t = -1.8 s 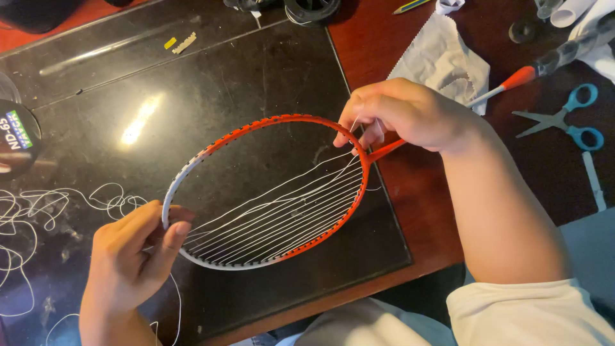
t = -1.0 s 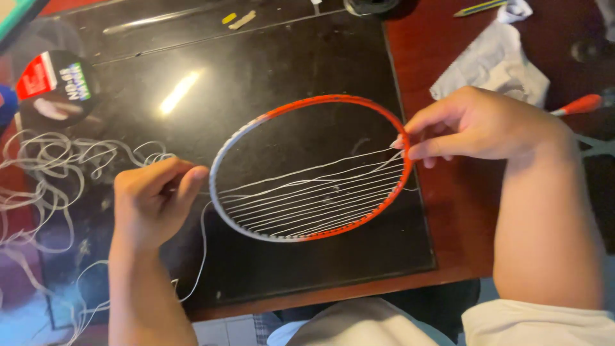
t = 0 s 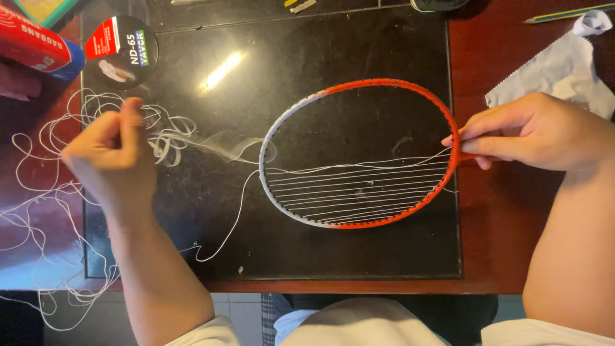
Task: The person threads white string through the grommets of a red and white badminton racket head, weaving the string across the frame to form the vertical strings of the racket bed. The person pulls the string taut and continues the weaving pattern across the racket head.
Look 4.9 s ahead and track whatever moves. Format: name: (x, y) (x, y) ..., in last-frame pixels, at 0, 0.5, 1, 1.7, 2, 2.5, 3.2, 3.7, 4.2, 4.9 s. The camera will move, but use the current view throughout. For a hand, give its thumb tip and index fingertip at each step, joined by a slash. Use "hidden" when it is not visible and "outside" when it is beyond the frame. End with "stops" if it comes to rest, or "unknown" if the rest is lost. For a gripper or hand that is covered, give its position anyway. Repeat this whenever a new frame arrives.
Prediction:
red and white badminton racket: (456, 156) (430, 155) (433, 158) (426, 153) (430, 153) (431, 153) (422, 155) (427, 157) (426, 163) (430, 158)
white racket string: (279, 170) (331, 163) (342, 166) (338, 164) (342, 163) (345, 162) (386, 160) (389, 156) (381, 157) (357, 161)
left hand: (133, 102)/(134, 149) (292, 149)/(275, 98) (282, 106)/(287, 102) (270, 103)/(276, 100) (272, 103)/(276, 101) (274, 105)/(278, 101) (381, 165)/(383, 154) (386, 161)/(378, 155) (375, 161)/(372, 158) (332, 136)/(335, 121)
right hand: (475, 150)/(453, 146) (443, 147)/(434, 146) (441, 155)/(433, 151) (439, 152)/(427, 148) (440, 153)/(434, 149) (440, 157)/(429, 152) (437, 151)/(433, 145) (440, 152)/(439, 147) (429, 165)/(435, 155) (438, 154)/(438, 142)

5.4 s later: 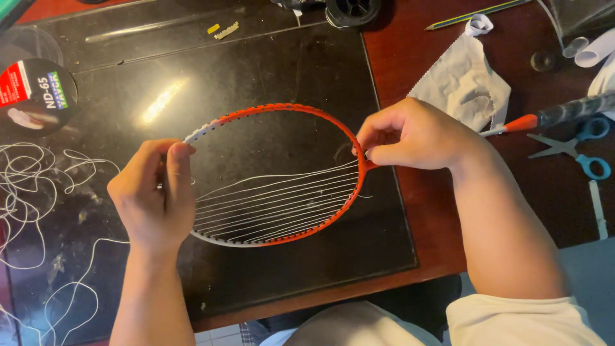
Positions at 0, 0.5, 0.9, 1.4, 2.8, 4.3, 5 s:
white racket string: (279, 177) (282, 178) (287, 175) (287, 178) (288, 181) (286, 195) (292, 182)
left hand: (180, 142)/(183, 151) (177, 145)/(178, 156) (170, 145)/(172, 164) (170, 151)/(172, 162) (171, 157)/(173, 166) (173, 173)/(172, 179) (181, 169)/(177, 177)
right hand: (372, 158)/(357, 155) (396, 167)/(397, 162) (405, 130)/(433, 114) (383, 143)/(381, 140) (418, 120)/(420, 116) (387, 159)/(381, 151) (494, 36)/outside

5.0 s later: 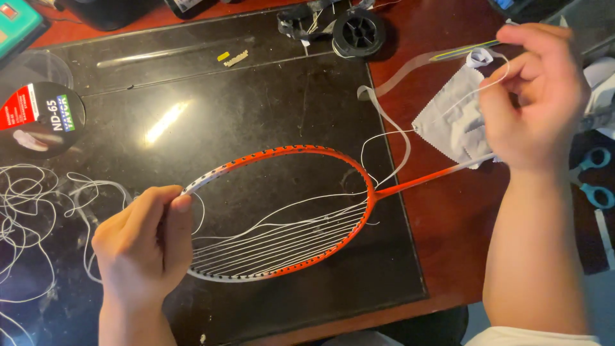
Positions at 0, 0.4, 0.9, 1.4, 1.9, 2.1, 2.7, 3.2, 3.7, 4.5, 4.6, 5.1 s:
white racket string: (293, 205) (294, 205) (298, 205) (299, 195) (297, 210) (296, 203) (306, 202) (302, 204) (306, 206) (307, 212) (304, 208) (309, 205)
left hand: (185, 192)/(180, 199) (184, 188)/(178, 196) (177, 181)/(175, 191) (185, 180)/(188, 187) (193, 179)/(196, 187) (195, 178)/(196, 186) (202, 182)/(199, 191) (204, 183)/(200, 196) stops
right hand: (488, 76)/(505, 35) (389, 195)/(382, 185) (422, 133)/(422, 130) (488, 76)/(499, 59) (384, 178)/(381, 164) (391, 189)/(377, 177) (539, 62)/(539, 61) (394, 183)/(387, 173) (533, 70)/(536, 69) (398, 185)/(385, 178) (401, 182)/(387, 180) (497, 77)/(495, 76)

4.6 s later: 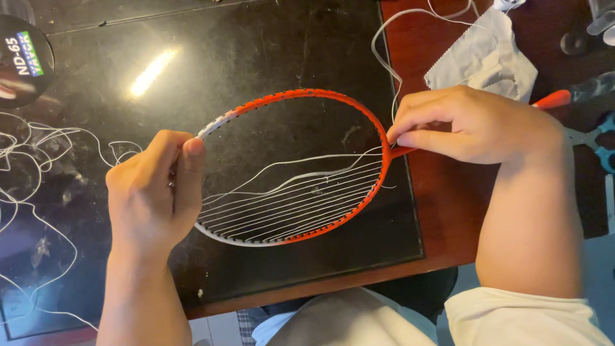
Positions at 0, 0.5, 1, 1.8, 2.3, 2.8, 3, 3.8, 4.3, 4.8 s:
red and white badminton racket: (387, 154) (387, 154) (386, 157) (385, 156) (391, 157) (388, 159) (390, 161) (384, 161) (382, 153) (355, 148)
white racket string: (303, 168) (305, 168) (305, 173) (305, 172) (308, 173) (310, 174) (313, 173) (305, 169) (307, 179) (289, 170)
left hand: (196, 137)/(194, 154) (197, 139)/(193, 156) (200, 142)/(195, 157) (199, 141)/(194, 160) (201, 141)/(199, 156) (208, 143)/(206, 157) (213, 145)/(207, 158) (213, 145)/(206, 160) (221, 141)/(215, 151) (195, 121)/(197, 131)
right hand: (408, 140)/(392, 138) (516, 25)/(513, 25) (408, 153)/(397, 138) (542, 38)/(544, 30) (408, 146)/(396, 138) (501, 42)/(492, 44) (570, 12)/(555, 17) (390, 155)/(385, 140) (481, 25)/(479, 34) (469, 36)/(469, 46)

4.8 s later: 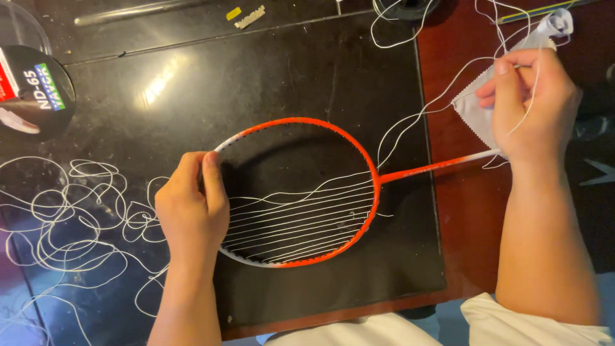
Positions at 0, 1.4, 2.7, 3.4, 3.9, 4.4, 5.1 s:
red and white badminton racket: (378, 180) (367, 171) (379, 179) (383, 176) (381, 180) (358, 183) (376, 179)
white racket string: (306, 193) (300, 182) (299, 182) (304, 184) stops
left hand: (212, 155)/(214, 162) (200, 153)/(202, 157) (211, 152)/(208, 158) (210, 153)/(210, 156) (202, 150)/(209, 156) (196, 160)/(206, 174) (207, 158)/(214, 167)
right hand: (502, 62)/(500, 71) (388, 164)/(380, 153) (388, 172)/(380, 162) (412, 149)/(407, 126) (409, 150)/(409, 149) (483, 128)/(485, 138) (463, 94)/(473, 98)

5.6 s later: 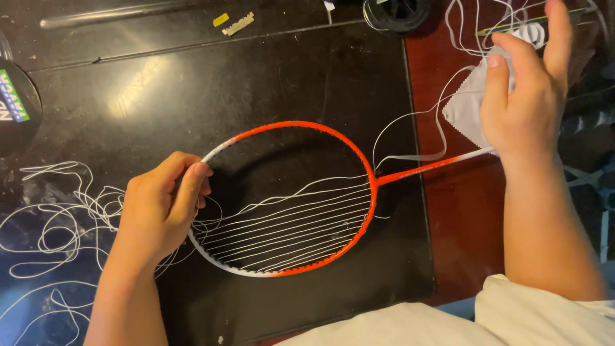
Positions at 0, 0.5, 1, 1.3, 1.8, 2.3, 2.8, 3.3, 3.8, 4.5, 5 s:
right hand: (500, 68)/(505, 58) (384, 176)/(373, 162) (407, 136)/(411, 132) (513, 76)/(501, 78) (435, 132)/(440, 127) (402, 148)/(405, 145) (564, 48)/(567, 27) (398, 176)/(398, 165) (572, 72)/(572, 55) (388, 175)/(389, 167) (551, 66)/(550, 58)

